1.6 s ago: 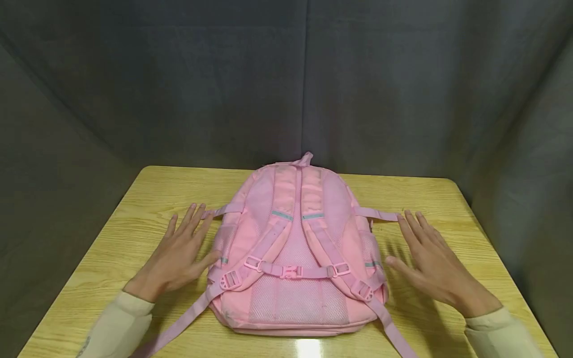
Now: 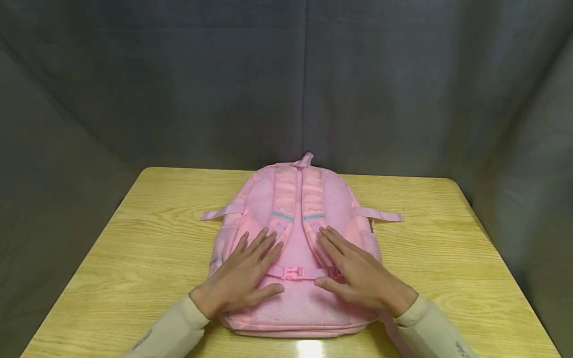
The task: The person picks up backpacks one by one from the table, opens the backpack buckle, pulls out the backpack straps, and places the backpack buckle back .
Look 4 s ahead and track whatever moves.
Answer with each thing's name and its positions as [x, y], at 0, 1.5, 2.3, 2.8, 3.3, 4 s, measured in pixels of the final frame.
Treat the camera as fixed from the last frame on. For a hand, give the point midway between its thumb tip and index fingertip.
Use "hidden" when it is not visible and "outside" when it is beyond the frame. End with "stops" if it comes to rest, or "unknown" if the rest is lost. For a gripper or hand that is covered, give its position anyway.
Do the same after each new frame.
pink backpack chest strap buckle: [293, 272] [295, 272] [295, 276] [296, 272] [297, 265] [296, 261]
left hand: [284, 259] [290, 265] [292, 272] [292, 266] [294, 260] [293, 258]
right hand: [316, 252] [302, 265] [301, 272] [302, 267] [303, 262] [302, 258]

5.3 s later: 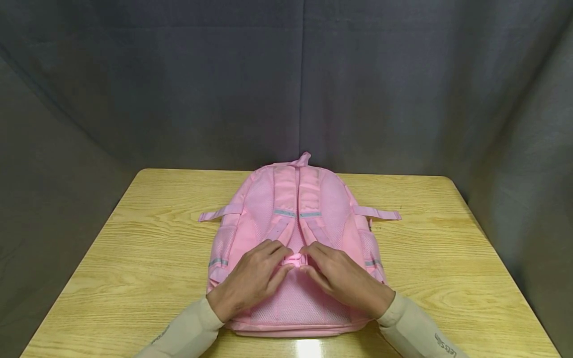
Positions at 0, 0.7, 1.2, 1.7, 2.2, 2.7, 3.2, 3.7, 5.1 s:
left hand: [294, 257] [291, 254] [288, 254] [293, 262] [289, 246] [296, 250] [299, 254] stops
right hand: [302, 256] [305, 254] [309, 253] [309, 252] [306, 254] [304, 256] [304, 258] [311, 257] [312, 264]

